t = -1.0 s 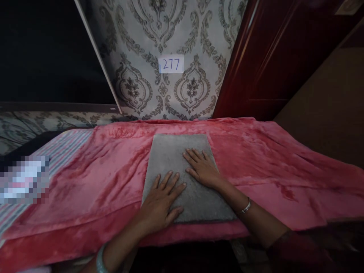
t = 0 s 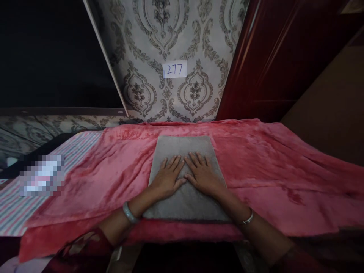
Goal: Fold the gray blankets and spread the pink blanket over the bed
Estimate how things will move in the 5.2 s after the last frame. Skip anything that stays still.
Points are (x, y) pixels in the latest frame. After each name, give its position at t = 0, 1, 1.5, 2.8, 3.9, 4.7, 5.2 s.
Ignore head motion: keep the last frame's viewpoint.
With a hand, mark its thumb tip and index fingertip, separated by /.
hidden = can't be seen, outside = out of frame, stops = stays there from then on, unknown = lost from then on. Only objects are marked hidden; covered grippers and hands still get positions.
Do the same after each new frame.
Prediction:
left hand: (186, 178)/(185, 161) (182, 154)/(180, 143) (179, 151)/(172, 142) (166, 200)/(166, 178) (148, 181)/(149, 170) (153, 161)/(156, 160) (160, 161)/(163, 155)
right hand: (184, 175)/(184, 158) (190, 153)/(191, 143) (189, 155)/(191, 145) (191, 182)/(189, 165) (231, 186)/(229, 170) (219, 158)/(213, 158) (215, 161)/(209, 161)

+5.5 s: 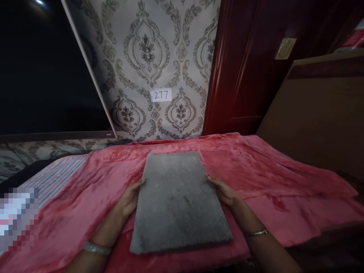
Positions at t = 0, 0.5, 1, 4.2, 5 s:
folded gray blanket: (177, 202) (177, 201) (177, 200) hidden outside

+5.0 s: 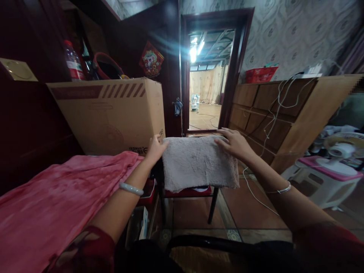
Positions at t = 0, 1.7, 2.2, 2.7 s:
left hand: (169, 141)/(161, 135) outside unknown

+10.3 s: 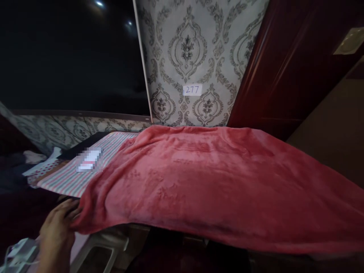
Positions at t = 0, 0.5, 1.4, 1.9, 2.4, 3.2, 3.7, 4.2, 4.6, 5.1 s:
pink fleece blanket: (210, 182) (207, 180) (198, 170) (187, 170) (180, 157) (183, 159) (184, 164) (182, 159) (182, 161) (184, 167)
left hand: (69, 204)/(76, 196) (71, 206)/(73, 205) (135, 145)/(132, 146) (126, 139)/(125, 141) (145, 136)/(144, 138) (163, 140)/(160, 143) (142, 125)/(142, 126) (150, 135)/(150, 136) (148, 134)/(148, 136) (142, 130)/(141, 129)

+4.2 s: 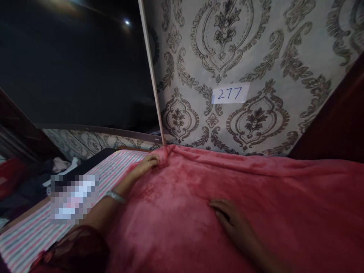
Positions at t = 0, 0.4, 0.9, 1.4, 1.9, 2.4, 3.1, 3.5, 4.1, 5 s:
pink fleece blanket: (210, 214) (210, 214) (210, 212) (212, 213) (213, 213) (212, 215) (215, 215) (213, 214) (214, 214) (216, 266)
left hand: (160, 162)/(159, 164) (158, 159)/(157, 161) (152, 148)/(152, 147) (152, 150)/(149, 147) (141, 153)/(139, 154) (136, 157)/(133, 158) (154, 152)/(154, 152) (153, 151)/(151, 150) (133, 160)/(132, 165) outside
right hand: (217, 210)/(207, 206) (217, 211)/(208, 206) (217, 210)/(208, 205) (217, 209)/(209, 206) (218, 209)/(209, 206) (218, 209)/(209, 205) (218, 209)/(210, 206) (218, 209)/(211, 205) (217, 211)/(210, 208) (144, 238)/(130, 220)

